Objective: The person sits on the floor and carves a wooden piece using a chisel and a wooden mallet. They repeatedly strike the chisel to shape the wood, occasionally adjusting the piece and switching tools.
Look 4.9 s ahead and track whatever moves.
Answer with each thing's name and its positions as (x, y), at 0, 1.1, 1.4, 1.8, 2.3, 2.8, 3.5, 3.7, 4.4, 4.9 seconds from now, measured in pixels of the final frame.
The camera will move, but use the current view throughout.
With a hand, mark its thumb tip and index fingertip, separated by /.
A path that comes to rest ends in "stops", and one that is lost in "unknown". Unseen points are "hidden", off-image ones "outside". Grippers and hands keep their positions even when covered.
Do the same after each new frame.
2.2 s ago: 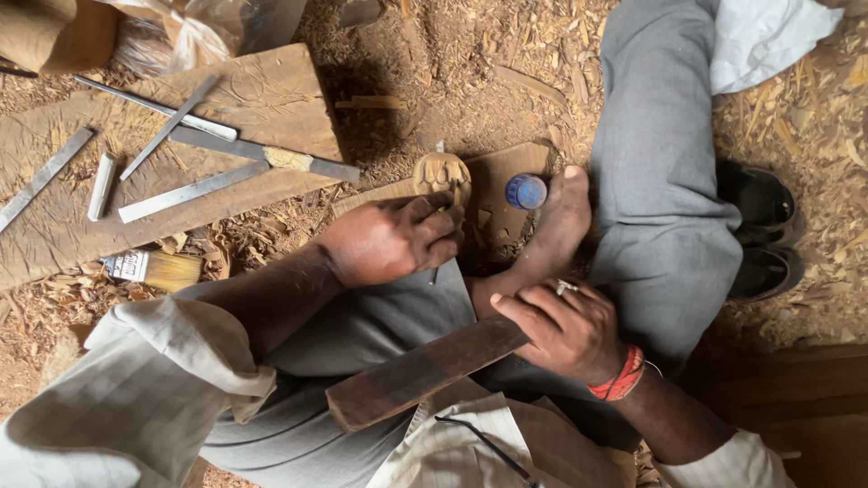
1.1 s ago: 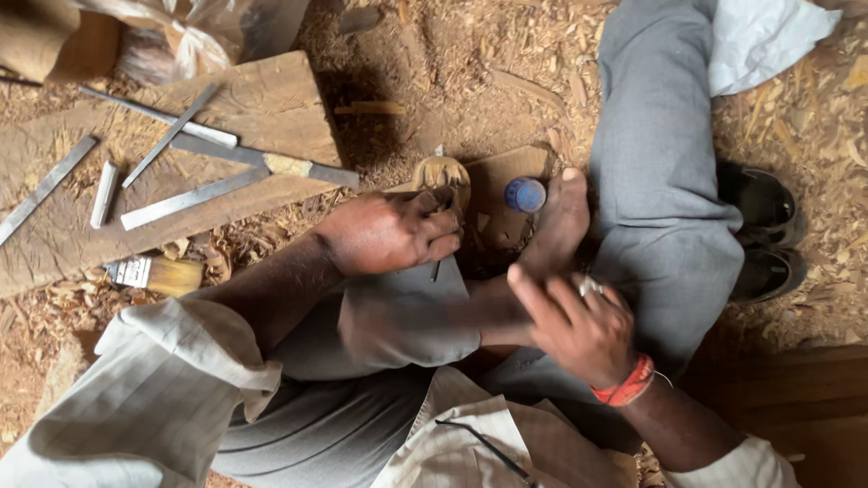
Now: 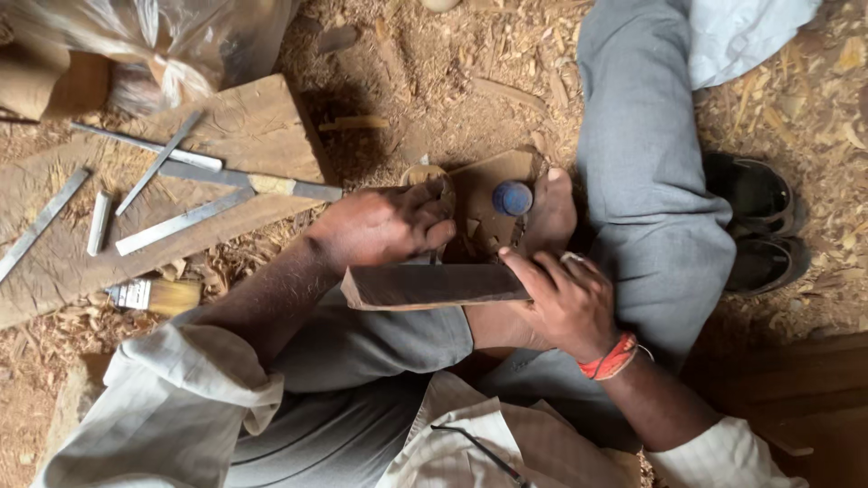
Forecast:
dark wooden mallet stick: (454, 285) (622, 165) (679, 137) (700, 147) (668, 194) (605, 238) (588, 236) (586, 243) (548, 236) (545, 236)
thin steel carving chisel: (437, 244) hidden hidden (563, 240) (454, 206) (454, 195) (448, 195) (445, 196) (439, 183) (437, 180)
left hand: (427, 231)/(449, 219) (462, 206)/(426, 158) (449, 209)/(411, 190) (538, 262)/(549, 242) (538, 224)/(529, 204) (534, 219)/(529, 210) (527, 202)/(524, 201) (526, 204)/(520, 185) (521, 191)/(517, 190) (519, 186)/(512, 195)
right hand: (516, 297)/(511, 251) (567, 223)/(590, 210) (601, 198)/(611, 180) (634, 200)/(631, 177) (618, 263)/(597, 234) (569, 296)/(553, 265) (541, 286)/(536, 255) (557, 281)/(549, 252) (526, 279)/(519, 275) (528, 276)/(523, 275)

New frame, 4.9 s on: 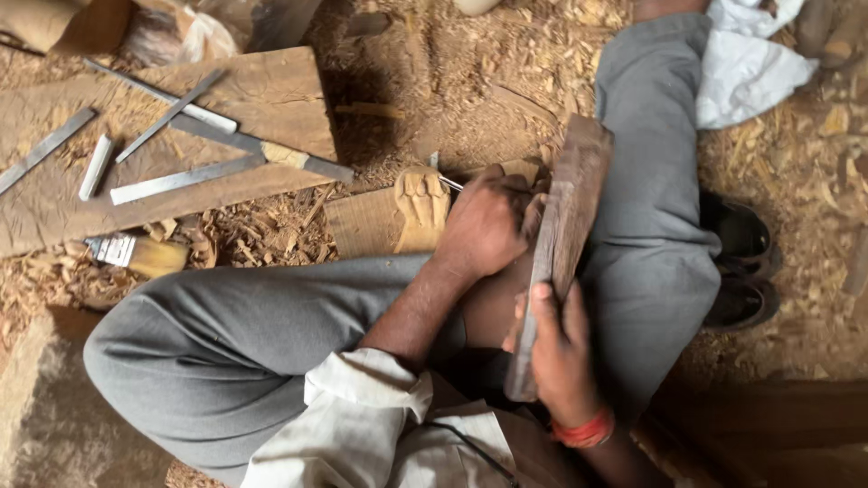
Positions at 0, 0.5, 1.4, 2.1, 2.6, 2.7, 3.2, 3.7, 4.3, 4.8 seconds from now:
dark wooden mallet stick: (559, 255) (560, 253) (573, 251) (605, 236) (577, 241) (578, 242) (586, 243) (598, 230) (591, 237) (578, 243)
thin steel carving chisel: (461, 187) (456, 178) (451, 177) hidden hidden hidden (365, 216) (350, 134) hidden hidden
carved wooden paw-shaped leg: (420, 207) (420, 207) (420, 207) (416, 201) (414, 197) (415, 198) (435, 219) (435, 219) (424, 231) (448, 211)
left hand: (543, 204)/(531, 211) (543, 194)/(525, 205) (537, 177)/(519, 199) (475, 124)/(434, 131) (451, 246)/(414, 231) (437, 234)/(406, 230) (324, 171)/(355, 199) (371, 144)/(353, 156) (434, 234)/(381, 243) (465, 222)/(433, 229)
right hand: (540, 292)/(530, 290) (549, 282)/(530, 281) (567, 280)/(551, 267) (596, 260)/(572, 236) (570, 241)/(549, 236) (568, 242)/(550, 236) (580, 247)/(559, 239) (599, 237)/(568, 233) (588, 246)/(571, 246) (572, 262)/(565, 228)

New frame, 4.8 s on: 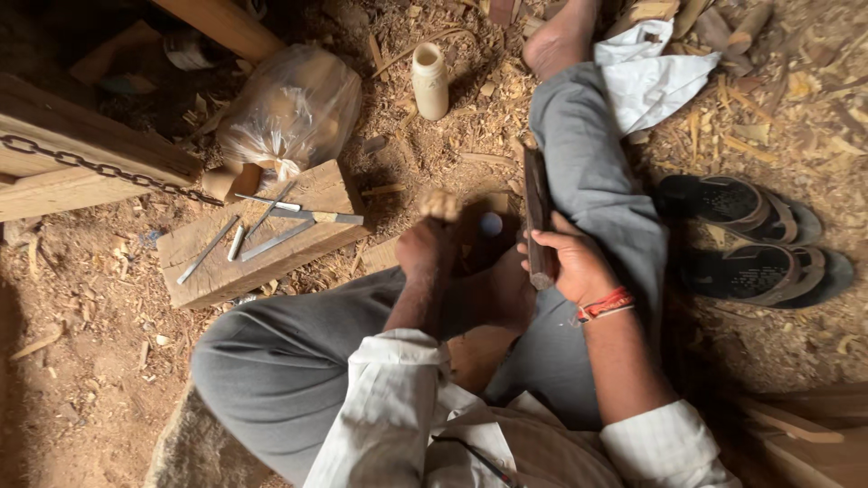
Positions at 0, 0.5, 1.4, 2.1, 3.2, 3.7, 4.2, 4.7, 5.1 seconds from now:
dark wooden mallet stick: (537, 217) (541, 218) (526, 207) (520, 194) (528, 203) (573, 192) (580, 201) (534, 207) (526, 195)
thin steel carving chisel: hidden (385, 205) hidden hidden (451, 347) (449, 349) (395, 293) (416, 290) (411, 264)
carved wooden paw-shaped leg: (437, 217) (419, 184) (419, 183) (415, 181) (445, 220) stops
left hand: (456, 227)/(434, 238) (441, 218)/(446, 197) (351, 225)/(343, 216) (340, 220)/(338, 209) (442, 324)/(464, 316) (440, 331)/(452, 311) (401, 296)/(419, 290) (424, 289)/(428, 276) (425, 273)/(423, 260)
right hand: (537, 234)/(532, 213) (543, 235)/(536, 213) (516, 247)/(544, 202) (439, 248)/(440, 197) (517, 206)/(518, 213) (564, 203)/(550, 196) (566, 227)/(554, 212) (516, 227)/(526, 212) (507, 220)/(546, 180)

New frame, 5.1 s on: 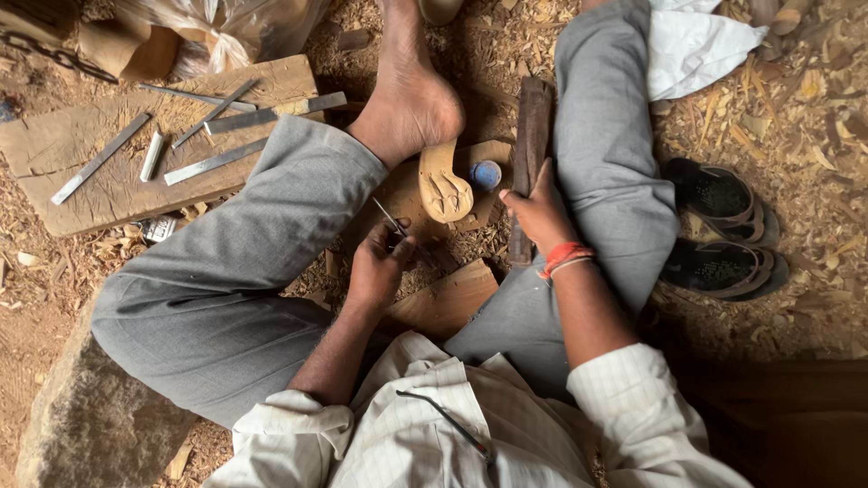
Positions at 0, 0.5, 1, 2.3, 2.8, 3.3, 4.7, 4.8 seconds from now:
dark wooden mallet stick: (529, 169) (520, 171) (616, 150) (474, 249) (557, 216) (568, 217) (622, 226) (613, 242)
thin steel carving chisel: (396, 226) (423, 209) (504, 133) hidden hidden hidden (466, 158) (473, 144)
left hand: (412, 239)/(409, 224) (436, 211)/(427, 198) (494, 147)/(501, 138) (557, 57)/(554, 44) (561, 62)/(557, 50) (559, 63)/(557, 53) (468, 136)/(470, 124) (445, 166)/(448, 154)
right hand: (503, 193)/(550, 156) (510, 179)/(521, 159) (587, 205)/(597, 176) (470, 300)/(493, 255) (527, 266)/(551, 224) (541, 267)/(569, 224) (591, 249)/(615, 212) (593, 247)/(619, 211)

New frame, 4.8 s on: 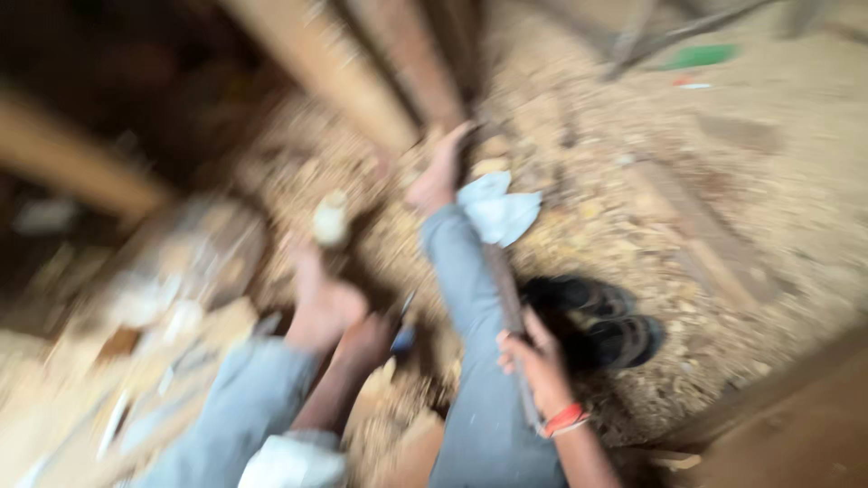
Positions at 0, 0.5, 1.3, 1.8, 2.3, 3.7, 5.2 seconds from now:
dark wooden mallet stick: (515, 332) (504, 378) (468, 363) (443, 333) (444, 315) (455, 290) (423, 276)
thin steel carving chisel: (403, 310) (390, 325) (389, 313) (414, 318) (411, 322) (410, 318) (396, 315)
right hand: (504, 342)/(512, 311) (496, 407)/(503, 347) (461, 397)/(465, 340) (443, 363)/(453, 309) (450, 348)/(452, 298) (452, 339)/(471, 287) (416, 303)/(413, 243)

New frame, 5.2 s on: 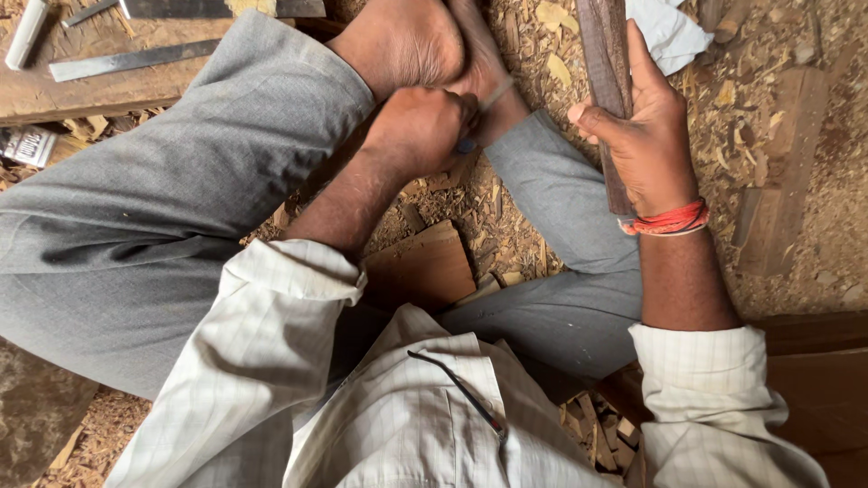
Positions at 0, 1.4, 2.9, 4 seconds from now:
dark wooden mallet stick: (608, 81) (584, 65) (514, 52) (554, 107)
thin steel carving chisel: (486, 106) (457, 71) (433, 84) (475, 103)
left hand: (450, 138)/(452, 114) (442, 117)/(426, 105) (433, 101)/(426, 98) (454, 132)/(448, 111)
right hand: (574, 112)/(626, 19) (557, 110)/(584, 8) (543, 93)/(542, 38) (563, 172)/(593, 87)

